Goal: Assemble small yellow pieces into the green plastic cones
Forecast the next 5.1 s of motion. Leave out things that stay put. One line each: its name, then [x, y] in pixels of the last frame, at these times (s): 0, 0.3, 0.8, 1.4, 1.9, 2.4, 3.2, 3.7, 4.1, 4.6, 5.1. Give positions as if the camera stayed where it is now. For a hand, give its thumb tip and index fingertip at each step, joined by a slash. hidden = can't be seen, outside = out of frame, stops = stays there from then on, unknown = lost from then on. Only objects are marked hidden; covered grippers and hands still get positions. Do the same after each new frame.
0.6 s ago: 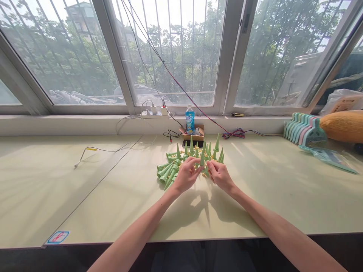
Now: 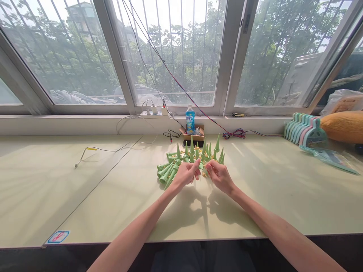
left hand: [201, 159]/[201, 176] [203, 162]/[199, 176] [206, 169]/[201, 165] [195, 156]/[202, 178] [202, 162]/[199, 177] [207, 171]/[204, 169] [200, 159]/[201, 181] [202, 162]/[200, 180] [205, 165]/[199, 178] [206, 169]/[199, 172] [205, 172]/[200, 168]

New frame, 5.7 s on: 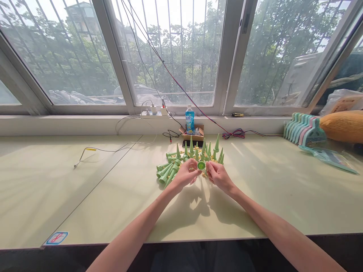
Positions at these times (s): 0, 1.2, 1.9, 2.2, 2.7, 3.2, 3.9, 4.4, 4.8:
left hand: [205, 170]/[198, 168] [207, 172]/[203, 172] [204, 171]/[204, 165] [199, 159]/[197, 164] [206, 167]/[199, 168] [207, 172]/[203, 166] [199, 159]/[196, 171] [202, 162]/[198, 173] [205, 169]/[199, 170]

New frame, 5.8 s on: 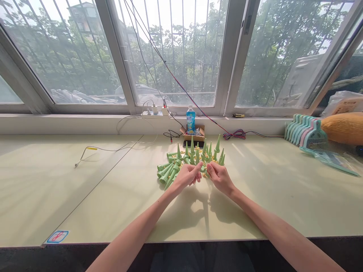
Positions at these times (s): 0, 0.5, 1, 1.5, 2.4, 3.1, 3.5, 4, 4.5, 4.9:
left hand: [203, 162]/[201, 181] [209, 172]/[200, 176] [209, 171]/[200, 174] [198, 157]/[202, 181] [206, 169]/[202, 175] [206, 171]/[207, 167] [202, 165]/[201, 164] [203, 162]/[203, 180] [207, 167]/[200, 178] [207, 172]/[203, 170]

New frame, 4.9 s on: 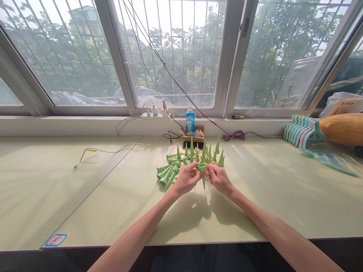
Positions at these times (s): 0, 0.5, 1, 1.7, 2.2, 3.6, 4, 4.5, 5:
left hand: [207, 173]/[202, 172] [207, 171]/[204, 165] [200, 161]/[202, 181] [206, 171]/[203, 172] [205, 171]/[206, 166] [207, 171]/[201, 174] [206, 174]/[203, 170] [201, 164]/[200, 168] [202, 162]/[203, 179]

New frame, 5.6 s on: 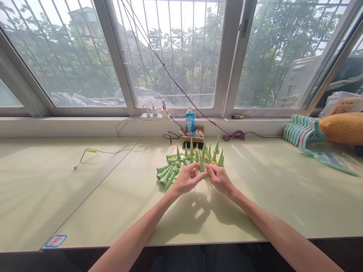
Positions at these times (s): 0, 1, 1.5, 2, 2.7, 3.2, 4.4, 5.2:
green plastic cone: [202, 165] [202, 171] [205, 174] [203, 169] [203, 166] [201, 173] [203, 166] [204, 172]
left hand: [207, 174]/[203, 173] [202, 163]/[202, 182] [207, 170]/[201, 178] [206, 175]/[202, 172] [202, 165]/[201, 176] [202, 165]/[202, 178] [199, 161]/[199, 175] [204, 167]/[204, 181]

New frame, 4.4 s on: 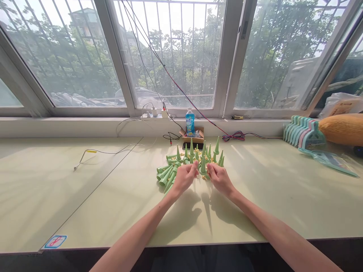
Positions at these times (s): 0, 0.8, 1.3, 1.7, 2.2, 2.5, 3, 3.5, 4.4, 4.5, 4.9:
green plastic cone: [203, 167] [204, 173] [205, 175] [203, 169] [203, 167] [202, 170] [203, 173] [203, 165] [204, 172] [204, 172] [205, 175]
left hand: [199, 161]/[198, 176] [204, 167]/[204, 181] [207, 176]/[201, 175] [206, 174]/[201, 170] [196, 161]/[198, 180] [200, 163]/[204, 184] [202, 165]/[203, 180] [205, 174]/[204, 174] [202, 166]/[202, 184] [203, 166]/[204, 183] [205, 170]/[201, 181]

